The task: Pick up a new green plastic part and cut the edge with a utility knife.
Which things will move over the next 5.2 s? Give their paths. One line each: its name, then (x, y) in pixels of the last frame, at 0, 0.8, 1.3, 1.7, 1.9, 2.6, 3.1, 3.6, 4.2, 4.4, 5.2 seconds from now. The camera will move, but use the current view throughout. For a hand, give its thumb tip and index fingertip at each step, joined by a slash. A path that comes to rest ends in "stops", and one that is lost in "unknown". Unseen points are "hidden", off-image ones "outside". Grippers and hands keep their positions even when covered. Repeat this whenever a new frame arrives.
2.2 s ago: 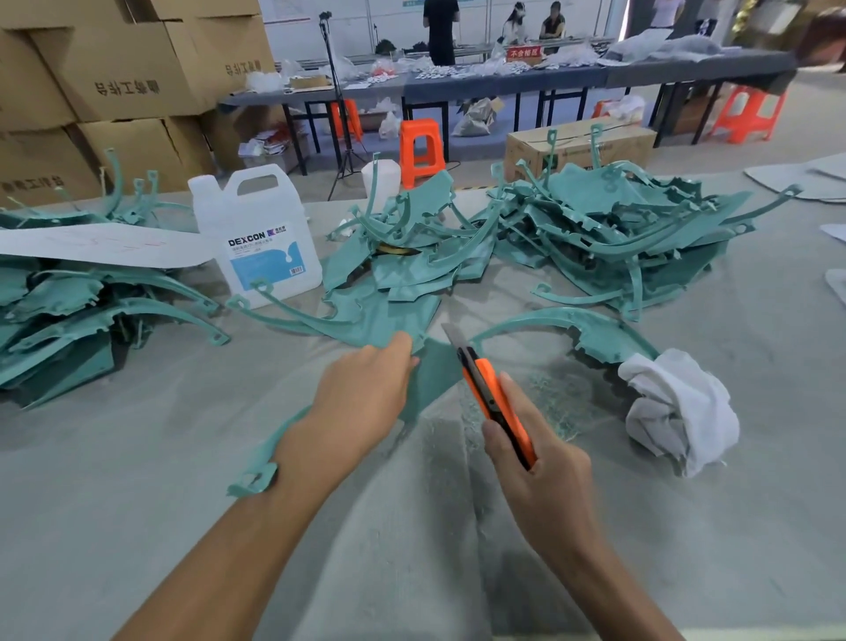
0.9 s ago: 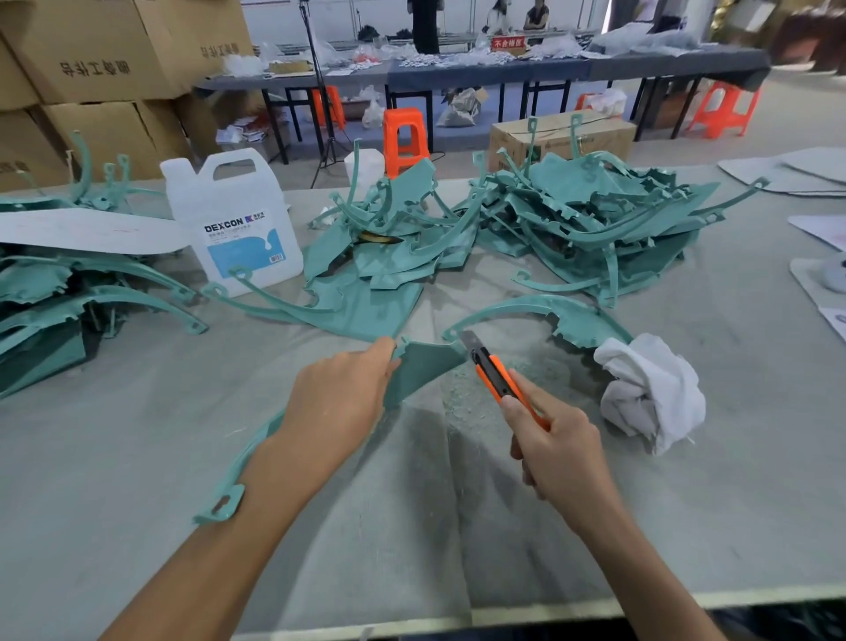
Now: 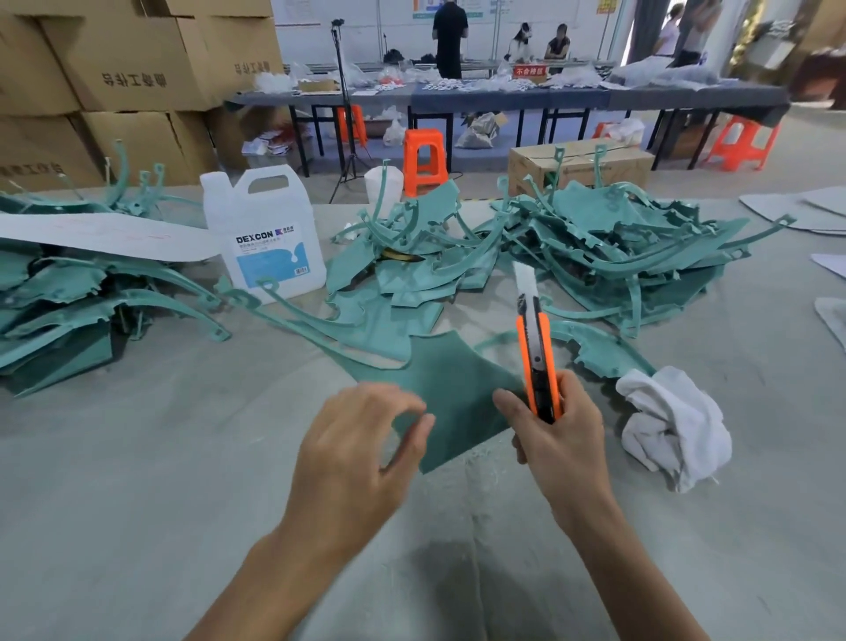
green plastic part: (443, 390) (407, 451) (405, 455) (404, 461) (407, 464) (412, 465) (403, 478) (405, 485) (418, 455) (434, 454) (450, 446)
orange utility knife: (537, 354) (475, 415) (467, 413) (451, 426) (441, 428) (475, 419) (449, 450) (458, 446) (463, 436) (464, 453) (490, 476)
left hand: (427, 419)/(421, 414) (398, 415)/(400, 400) (396, 418)/(396, 410) (391, 422)/(395, 412) (395, 421)/(408, 418) (403, 457)/(410, 428) (389, 459)/(402, 436) (386, 464)/(401, 443) (410, 447)/(400, 418) (393, 441)/(389, 432) (378, 464)/(369, 462)
right hand: (497, 395)/(531, 405) (480, 441)/(504, 460) (471, 436)/(493, 466) (455, 450)/(473, 475) (443, 452)/(468, 482) (472, 441)/(493, 468) (453, 472)/(482, 487) (462, 460)/(493, 478) (464, 459)/(481, 474) (461, 470)/(472, 472) (485, 490)/(495, 496)

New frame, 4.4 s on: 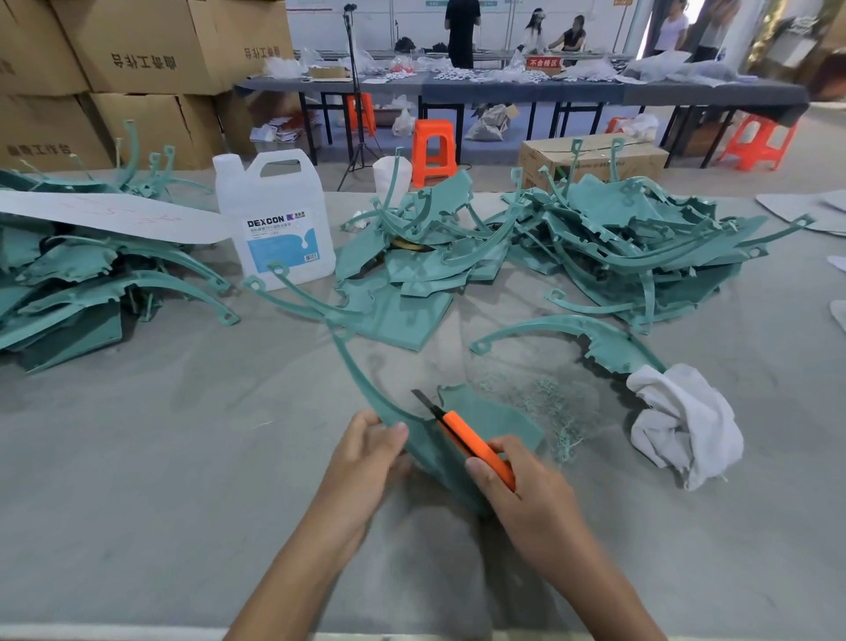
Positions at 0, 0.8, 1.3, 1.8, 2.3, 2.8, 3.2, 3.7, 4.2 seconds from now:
green plastic part: (443, 443) (459, 436) (465, 432) (464, 432) (465, 432) (467, 431) (465, 438) (439, 476) (435, 505)
orange utility knife: (473, 443) (499, 466) (495, 475) (500, 466) (500, 465) (486, 472) (500, 455) (510, 425) (495, 456)
left hand: (403, 428)/(398, 420) (386, 451)/(377, 449) (386, 451)/(377, 448) (387, 453)/(377, 449) (388, 451)/(379, 447) (387, 453)/(378, 447) (386, 451)/(376, 447) (360, 404)/(377, 398) (425, 454)/(391, 436)
right hand: (470, 460)/(481, 462) (494, 480)/(503, 486) (493, 490)/(498, 490) (496, 481)/(502, 480) (490, 486)/(491, 463) (483, 486)/(496, 504) (500, 469)/(514, 486) (512, 441)/(514, 459) (495, 462)/(485, 477)

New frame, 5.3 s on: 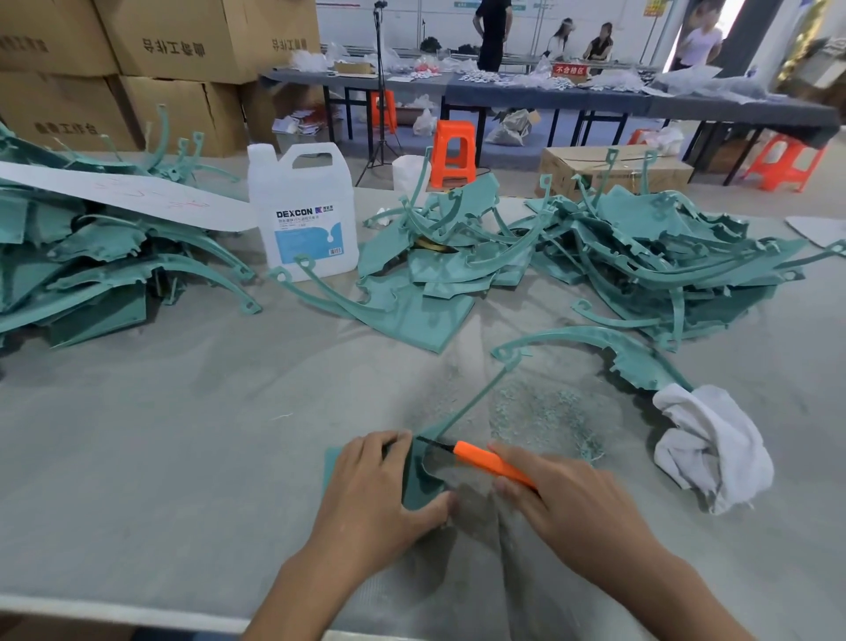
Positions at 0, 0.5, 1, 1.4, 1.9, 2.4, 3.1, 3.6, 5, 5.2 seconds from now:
green plastic part: (412, 476) (414, 474) (421, 471) (427, 474) (427, 477) (417, 475) (365, 474) (351, 478) (406, 327) (408, 320)
orange utility knife: (489, 461) (538, 397) (507, 452) (532, 425) (543, 416) (527, 400) (562, 398) (575, 414) (509, 431) (498, 438)
left hand: (450, 495)/(412, 426) (457, 500)/(407, 422) (460, 530)/(406, 440) (459, 533)/(402, 447) (463, 530)/(403, 448) (464, 514)/(404, 456) (389, 517)/(371, 420) (480, 404)/(485, 418) (434, 398)/(417, 411) (439, 392)/(420, 407)
right hand: (494, 474)/(488, 427) (539, 414)/(539, 378) (512, 468)/(504, 432) (538, 440)/(533, 424) (548, 432)/(544, 412) (530, 417)/(533, 404) (570, 428)/(560, 416) (575, 438)/(567, 424) (513, 445)/(515, 426) (506, 450)/(509, 423)

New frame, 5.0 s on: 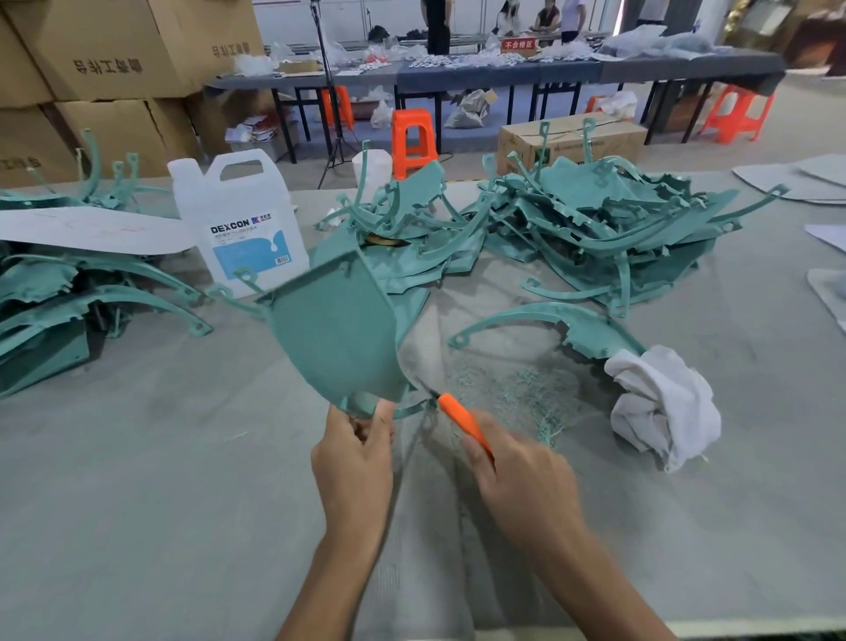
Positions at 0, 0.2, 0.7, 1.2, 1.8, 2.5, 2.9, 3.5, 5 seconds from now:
green plastic part: (341, 330) (341, 323) (332, 342) (326, 356) (334, 370) (292, 375) (279, 409) (402, 421) (320, 425)
orange utility knife: (463, 420) (452, 429) (459, 419) (468, 419) (465, 431) (470, 427) (479, 427) (468, 362) (405, 471)
left hand: (381, 398)/(368, 413) (385, 391)/(371, 409) (380, 403)/(370, 421) (379, 412)/(370, 428) (380, 417)/(372, 433) (367, 404)/(369, 417) (364, 403)/(371, 407) (420, 453)/(433, 504) (292, 473)/(298, 407)
right hand: (465, 434)/(470, 414) (459, 440)/(463, 412) (464, 433)/(464, 420) (475, 426)/(472, 426) (469, 435)/(473, 438) (476, 435)/(470, 408) (487, 445)/(475, 411) (433, 417)/(454, 415) (422, 498)/(435, 490)

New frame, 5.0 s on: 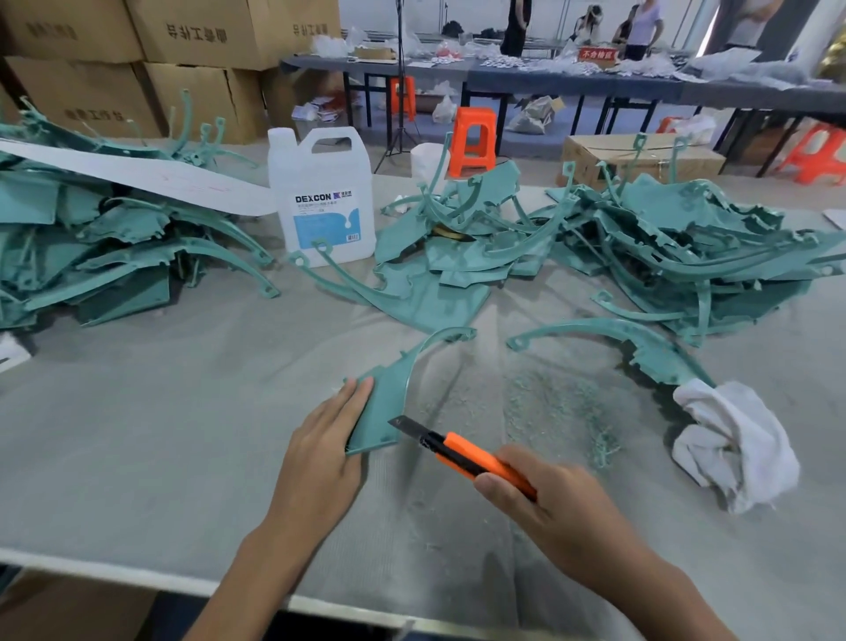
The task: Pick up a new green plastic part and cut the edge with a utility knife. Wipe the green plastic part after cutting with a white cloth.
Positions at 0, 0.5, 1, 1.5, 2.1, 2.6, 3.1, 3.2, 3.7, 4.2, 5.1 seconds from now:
green plastic part: (383, 400) (389, 406) (384, 402) (364, 396) (371, 397) (377, 395) (381, 397) (375, 406) (362, 393) (359, 399) (441, 445)
orange utility knife: (473, 459) (484, 352) (495, 361) (443, 362) (476, 351) (453, 358) (464, 370) (432, 418) (538, 370) (612, 444) (633, 450)
white cloth: (736, 443) (736, 443) (736, 443) (736, 443) (736, 443) (736, 443) (736, 443) (736, 443) (736, 443) (736, 443) (456, 350)
left hand: (348, 442)/(364, 380) (351, 447)/(368, 383) (349, 442)/(365, 381) (356, 422)/(353, 372) (338, 442)/(353, 377) (337, 449)/(346, 392) (352, 449)/(354, 389) (348, 449)/(349, 391) (343, 438)/(347, 384) (347, 435)/(344, 382) (480, 451)/(484, 398)
right hand: (494, 487)/(497, 483) (484, 359)/(510, 383) (494, 374)/(501, 404) (446, 372)/(466, 391) (485, 366)/(509, 389) (466, 366)/(492, 378) (471, 386)/(487, 409) (445, 432)/(466, 439) (547, 384)/(557, 410) (628, 411)/(627, 425) (431, 374)/(412, 351)

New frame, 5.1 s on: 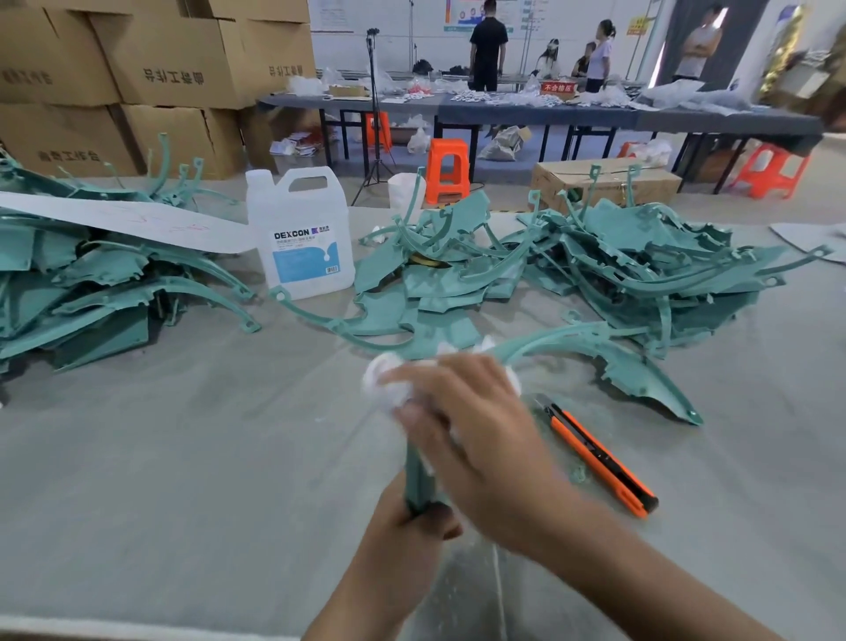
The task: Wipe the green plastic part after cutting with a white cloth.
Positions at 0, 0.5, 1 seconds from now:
green plastic part: (420, 469) (384, 421) (370, 341)
white cloth: (430, 377) (584, 362) (390, 422)
left hand: (458, 473)/(459, 421) (402, 483)/(401, 450) (343, 391)/(418, 401)
right hand: (406, 402)/(389, 380) (608, 276)/(600, 295) (381, 461)/(368, 424)

